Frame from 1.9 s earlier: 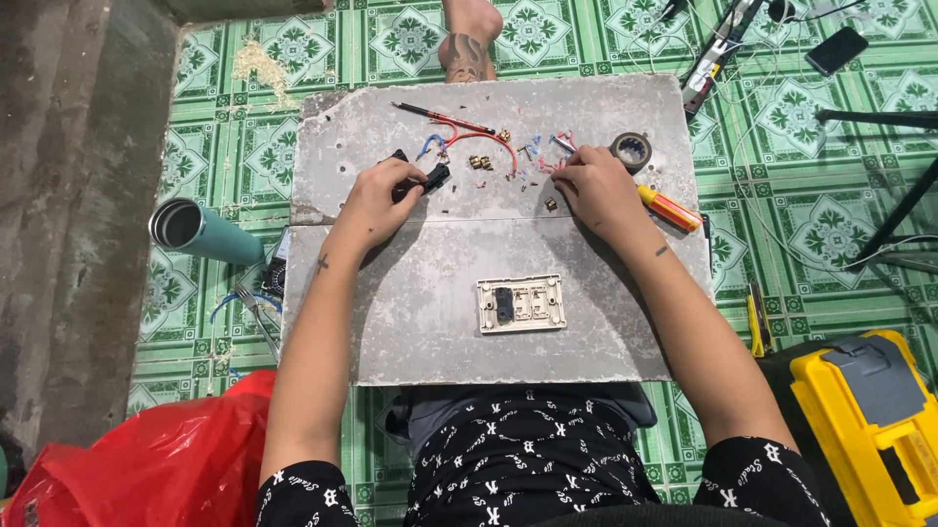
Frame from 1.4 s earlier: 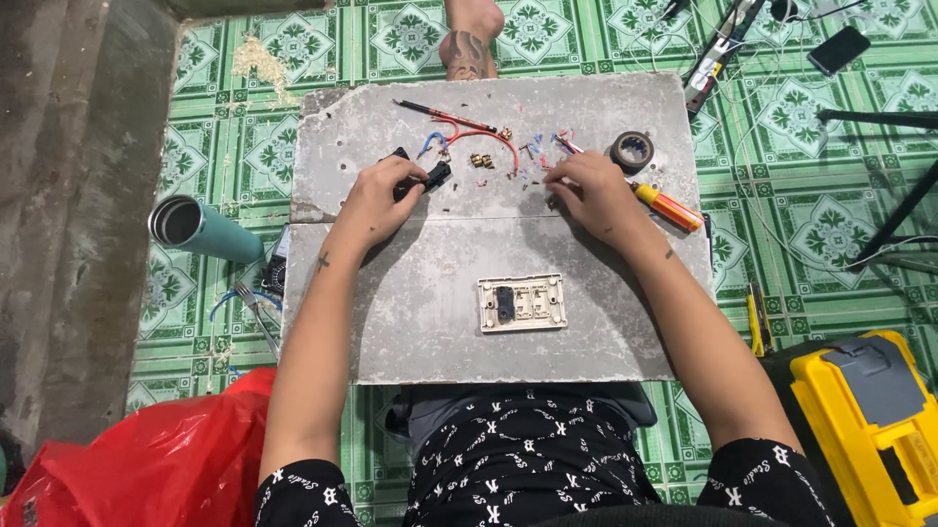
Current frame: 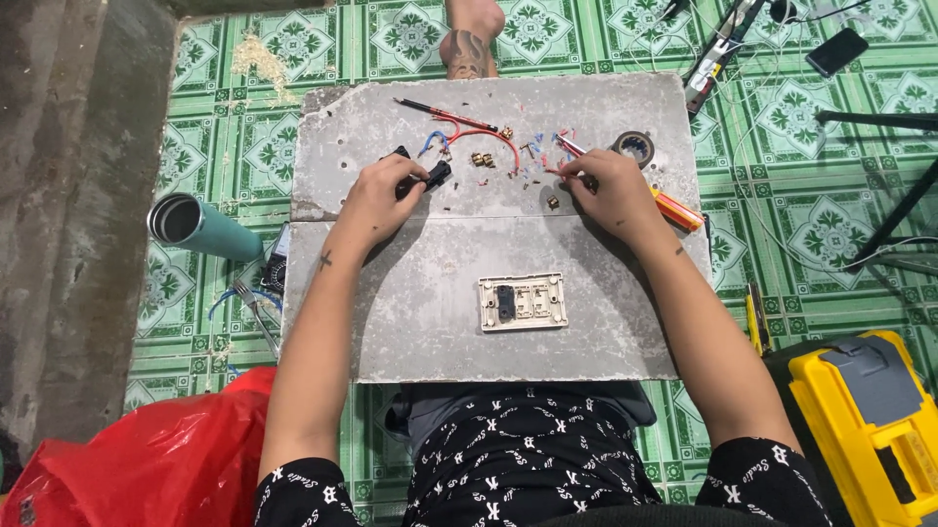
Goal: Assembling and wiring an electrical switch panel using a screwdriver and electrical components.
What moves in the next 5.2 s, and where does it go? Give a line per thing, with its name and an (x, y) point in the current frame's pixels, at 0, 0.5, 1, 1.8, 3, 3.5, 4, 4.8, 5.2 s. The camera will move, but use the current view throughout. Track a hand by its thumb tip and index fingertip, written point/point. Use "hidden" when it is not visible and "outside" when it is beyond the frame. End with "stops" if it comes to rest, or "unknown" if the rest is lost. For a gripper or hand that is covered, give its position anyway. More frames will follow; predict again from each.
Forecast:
black switch module: (437, 176) (434, 176) (427, 184) (377, 132) (426, 178) stops
left hand: (422, 186)/(427, 177) (425, 187)/(425, 179) (411, 188)/(414, 183) (357, 140)/(359, 139) (403, 212)/(408, 201) (411, 203)/(411, 203) (426, 202)/(433, 197) (443, 194)/(450, 191) (451, 197)/(454, 196)
right hand: (571, 182)/(560, 172) (564, 189)/(559, 178) (562, 191)/(559, 181) (560, 191)/(556, 179) stops

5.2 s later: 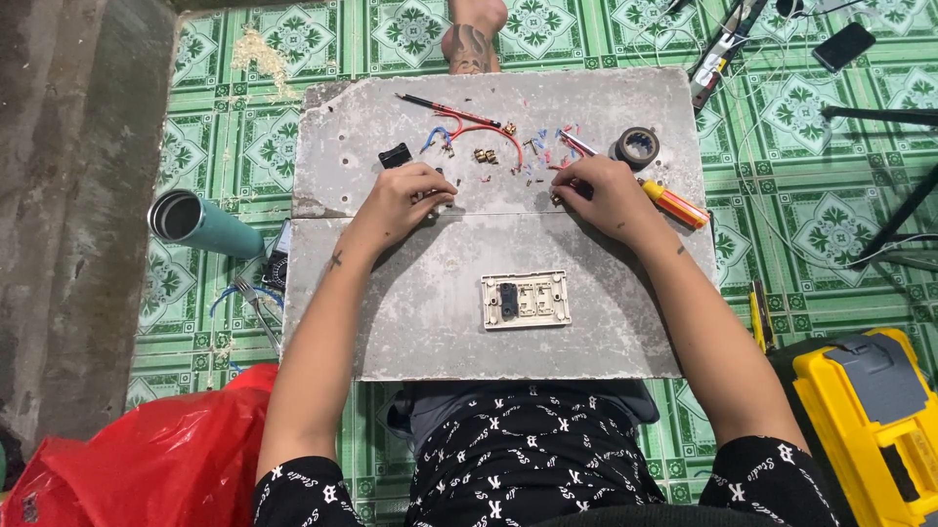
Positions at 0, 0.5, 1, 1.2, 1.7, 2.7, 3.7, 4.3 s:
left hand: (453, 194)/(456, 193) (454, 192)/(460, 166) (452, 200)/(457, 190) (454, 201)/(457, 197) (450, 192)/(456, 187) (437, 190)/(442, 185) stops
right hand: (559, 193)/(552, 181) (554, 192)/(544, 177) (555, 190)/(547, 179) (557, 188)/(551, 178) (538, 152)/(536, 140) (467, 103)/(464, 101) (493, 185)/(490, 172) (491, 176)/(481, 168)

